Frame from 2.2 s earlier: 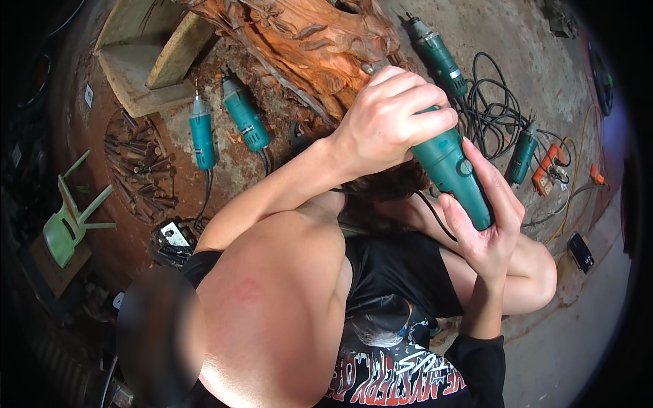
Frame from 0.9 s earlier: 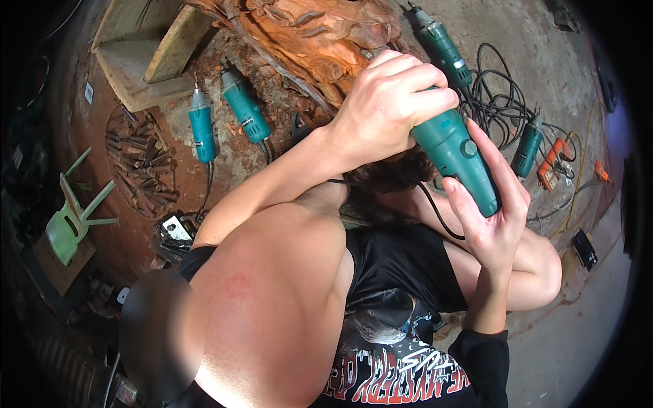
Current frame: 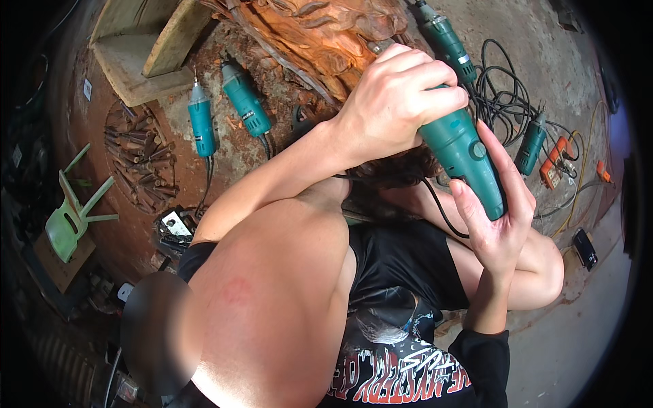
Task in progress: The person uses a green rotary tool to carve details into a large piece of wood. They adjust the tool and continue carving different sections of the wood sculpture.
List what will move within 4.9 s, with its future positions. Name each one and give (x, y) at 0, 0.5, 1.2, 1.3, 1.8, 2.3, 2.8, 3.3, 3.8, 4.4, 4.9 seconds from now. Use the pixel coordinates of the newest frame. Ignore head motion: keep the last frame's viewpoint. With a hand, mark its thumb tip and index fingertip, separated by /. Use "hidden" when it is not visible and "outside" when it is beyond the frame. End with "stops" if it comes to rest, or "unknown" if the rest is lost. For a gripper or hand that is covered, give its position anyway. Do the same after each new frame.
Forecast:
green corded rotary tool: (447, 136) (450, 150) (451, 152) (451, 153) (451, 152) (452, 159) (453, 156) (453, 148) (451, 141) (453, 147) (456, 142)
left hand: (443, 115)/(455, 100) (444, 125)/(461, 112) (445, 124)/(463, 114) (446, 127)/(464, 117) (444, 127)/(462, 119) (449, 134)/(462, 124) (446, 130)/(463, 121) (442, 122)/(462, 113) (445, 120)/(460, 105) (448, 121)/(465, 109) (447, 117)/(466, 107)
right hand: (453, 184)/(479, 127) (451, 192)/(481, 141) (452, 196)/(481, 143) (451, 197)/(481, 146) (451, 197)/(483, 145) (449, 200)/(480, 152) (454, 201)/(484, 149) (453, 193)/(484, 138) (449, 190)/(480, 136) (451, 193)/(481, 139) (457, 191)/(486, 133)

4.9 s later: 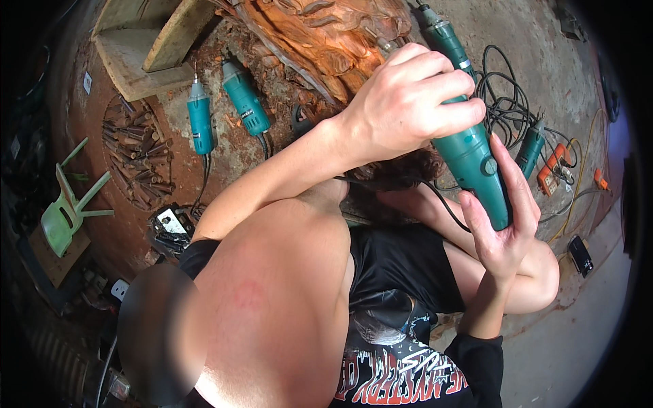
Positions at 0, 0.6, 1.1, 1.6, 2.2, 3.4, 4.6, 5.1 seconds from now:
green corded rotary tool: (461, 145) (451, 148) (340, 203) (85, 151) (147, 269) (192, 314) (474, 170) (462, 138)
left hand: (453, 120)/(472, 111) (443, 127)/(463, 114) (340, 140)/(351, 126) (124, 62)/(82, 72) (161, 216)/(133, 224) (172, 279)/(145, 306) (454, 135)/(456, 147) (443, 101)/(448, 87)
right hand: (460, 194)/(491, 137) (448, 209)/(480, 147) (517, 304)/(547, 255) (493, 278)/(497, 206) (477, 241)/(470, 201) (434, 90)/(425, 80) (539, 227)/(544, 176) (485, 293)/(555, 179)

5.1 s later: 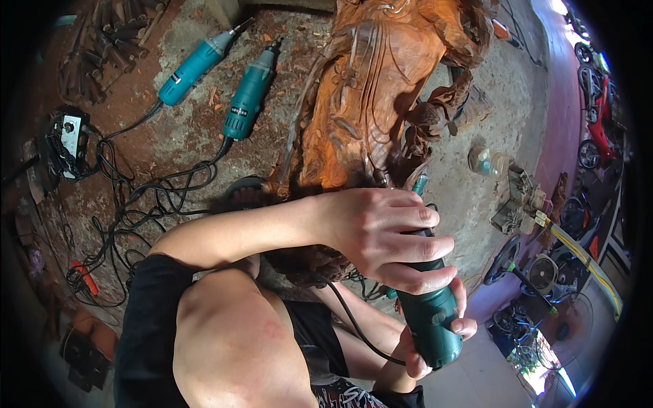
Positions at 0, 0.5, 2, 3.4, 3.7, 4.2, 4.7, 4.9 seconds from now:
green corded rotary tool: (422, 288) (427, 275) (432, 262) (438, 256) (441, 255) (444, 241) stops
left hand: (427, 265)/(447, 272) (432, 246)/(450, 253) (436, 231)/(451, 236) (435, 228)/(458, 226) (438, 223)/(460, 221) (441, 212)/(464, 210) stops
right hand: (392, 369)/(454, 324) (400, 352)/(456, 314) (409, 343)/(468, 295) (426, 341)/(474, 284) (430, 337)/(480, 277) (448, 332)/(489, 263) (443, 333)/(489, 267) (443, 332)/(489, 266)

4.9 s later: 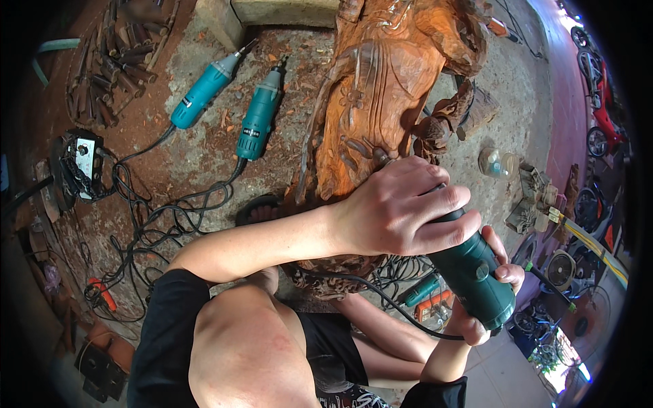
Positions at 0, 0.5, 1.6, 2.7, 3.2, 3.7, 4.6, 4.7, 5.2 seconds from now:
green corded rotary tool: (456, 251) (456, 253) (453, 276) (450, 263) (466, 273) (481, 238) (480, 228) (481, 221) (480, 244)
left hand: (452, 224)/(475, 222) (452, 227)/(476, 223) (457, 248)/(475, 247) (448, 235)/(470, 232) (465, 240)/(486, 238) (470, 211)/(496, 207) (463, 195)/(496, 196) (464, 189)/(497, 189) (472, 208)/(494, 210)
right hand: (456, 338)/(499, 272) (457, 340)/(499, 274) (432, 362)/(491, 299) (431, 365)/(488, 290) (454, 361)/(510, 287) (497, 328)/(528, 249) (504, 304)/(527, 226) (502, 300)/(527, 222) (481, 331)/(522, 251)

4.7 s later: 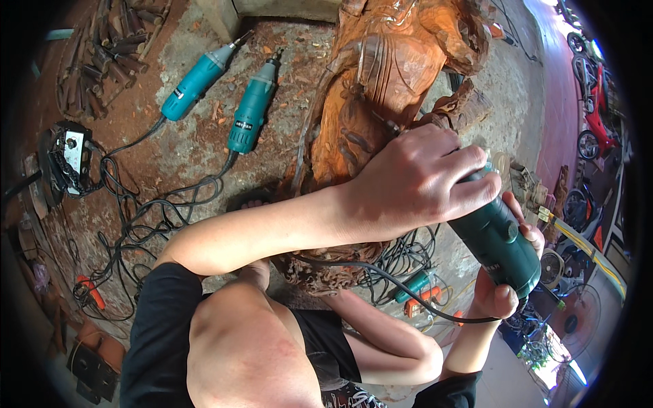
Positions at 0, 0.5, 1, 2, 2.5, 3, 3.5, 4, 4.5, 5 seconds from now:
green corded rotary tool: (477, 217) (477, 240) (454, 257) (443, 272) (446, 268) (448, 264) (434, 291) (429, 282) stops
left hand: (461, 185)/(495, 186) (469, 204)/(491, 207) (450, 229)/(474, 228) (445, 245)/(468, 245) (445, 238)/(466, 238) (449, 235)/(469, 236) (446, 263)/(460, 271) (437, 254)/(455, 259) stops
right hand: (499, 295)/(521, 219) (478, 326)/(517, 248) (446, 357)/(493, 276) (428, 355)/(477, 289) (434, 351)/(483, 284) (439, 340)/(488, 279) (414, 368)/(462, 315) (405, 363)/(456, 310) (410, 361)/(462, 304) (411, 363)/(463, 305)

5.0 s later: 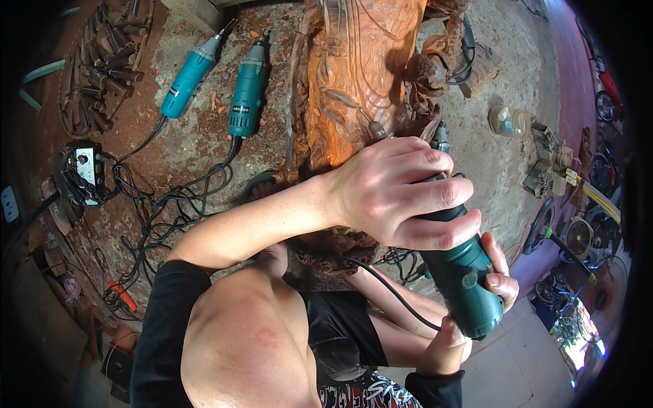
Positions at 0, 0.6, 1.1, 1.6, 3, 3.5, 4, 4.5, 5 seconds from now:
green corded rotary tool: (447, 251) (450, 257) (455, 258) (456, 265) (485, 251) (504, 184) (501, 176) (501, 174) (496, 181)
left hand: (453, 214)/(469, 220) (453, 220)/(469, 223) (457, 228)/(475, 226) (461, 235)/(482, 235) (482, 222)/(508, 221) (482, 171)/(522, 151) (481, 160)/(516, 142) (479, 155)/(520, 142) (477, 152)/(515, 147)
right hand: (427, 350)/(486, 280) (427, 353)/(487, 283) (428, 351)/(494, 280) (431, 363)/(493, 290) (485, 356)/(528, 268) (557, 249)/(551, 166) (557, 242)/(547, 154) (552, 248)/(548, 157) (540, 266)/(547, 174)

